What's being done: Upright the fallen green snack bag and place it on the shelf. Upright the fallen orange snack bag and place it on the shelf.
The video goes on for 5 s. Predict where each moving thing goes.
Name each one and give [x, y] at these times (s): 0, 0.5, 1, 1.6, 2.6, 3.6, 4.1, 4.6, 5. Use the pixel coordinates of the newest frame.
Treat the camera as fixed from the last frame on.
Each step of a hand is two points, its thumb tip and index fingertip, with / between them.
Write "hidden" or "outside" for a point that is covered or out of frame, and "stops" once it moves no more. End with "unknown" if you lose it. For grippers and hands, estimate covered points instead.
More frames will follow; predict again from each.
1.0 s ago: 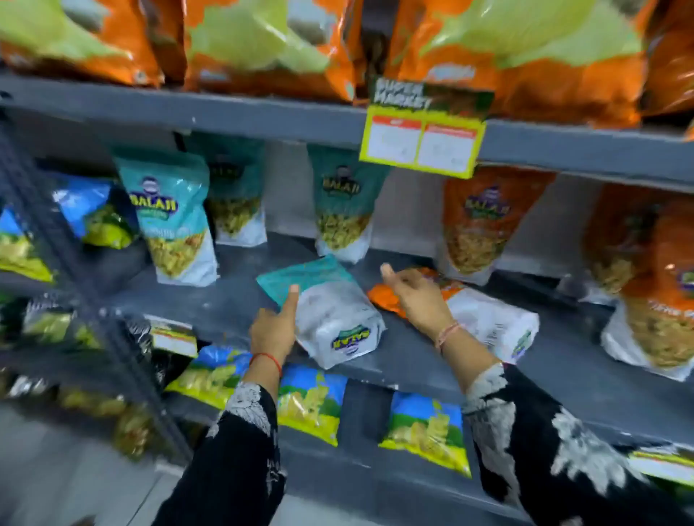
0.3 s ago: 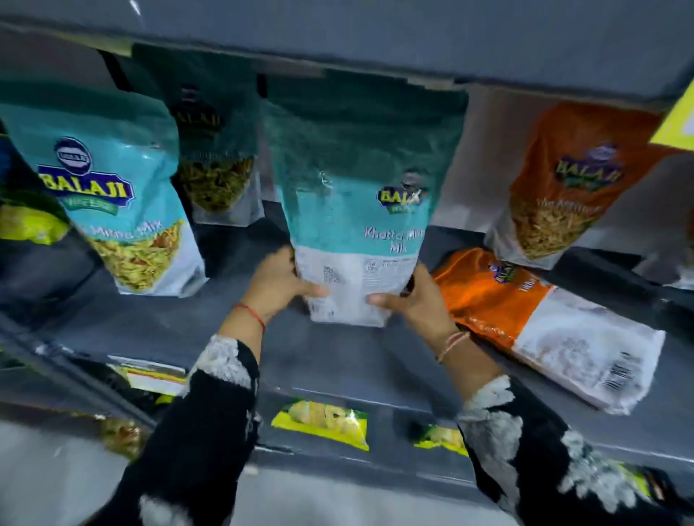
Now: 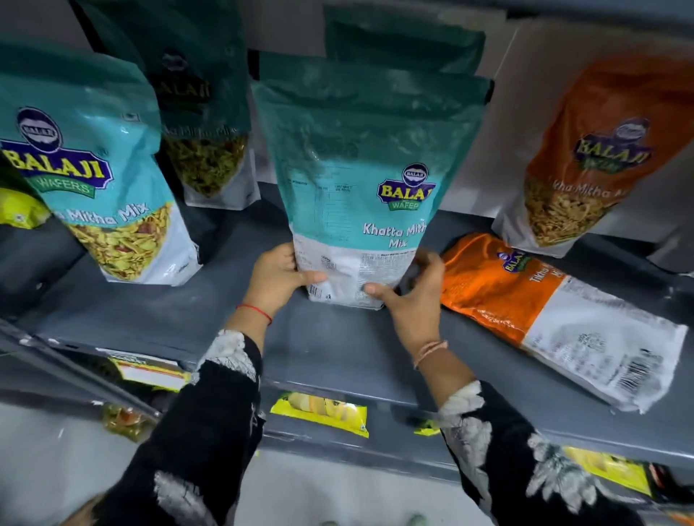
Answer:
teal-green Balaji snack bag: [363, 187] [370, 187] [352, 211] stops
orange Balaji snack bag: [561, 319] [561, 319] [561, 319] [565, 326] [654, 247] [638, 307] [685, 339] stops
left hand: [327, 281]/[316, 252] [343, 298]/[289, 242] [346, 302]/[306, 256] [629, 379]/[596, 354] [675, 367]/[646, 357] [559, 421]/[534, 358] [615, 453]/[557, 411] outside outside
right hand: [367, 286]/[407, 257] [363, 306]/[384, 266] [400, 315]/[417, 265] [608, 308]/[579, 315] [585, 341]/[602, 324] [619, 431]/[632, 380] outside outside outside

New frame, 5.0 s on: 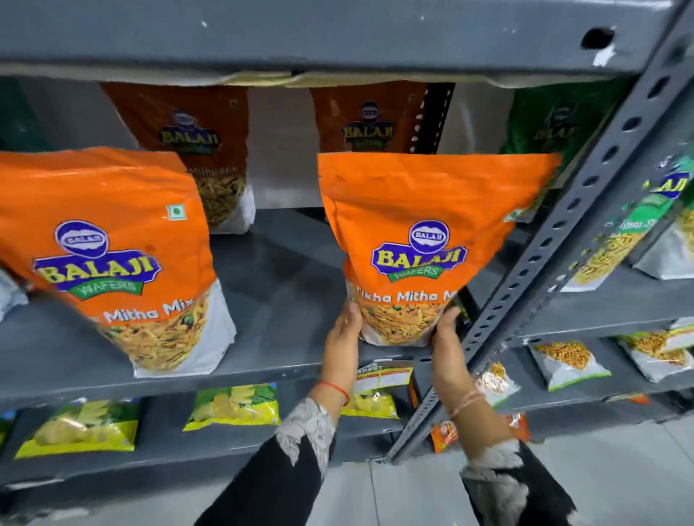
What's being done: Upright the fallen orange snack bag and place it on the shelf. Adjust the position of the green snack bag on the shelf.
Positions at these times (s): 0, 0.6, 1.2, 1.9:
left hand: [360, 298]/[372, 298] [267, 345]/[281, 338] outside outside
right hand: [444, 301]/[408, 299] [339, 400]/[352, 367] [22, 296]/[26, 277] [45, 295]/[50, 290]

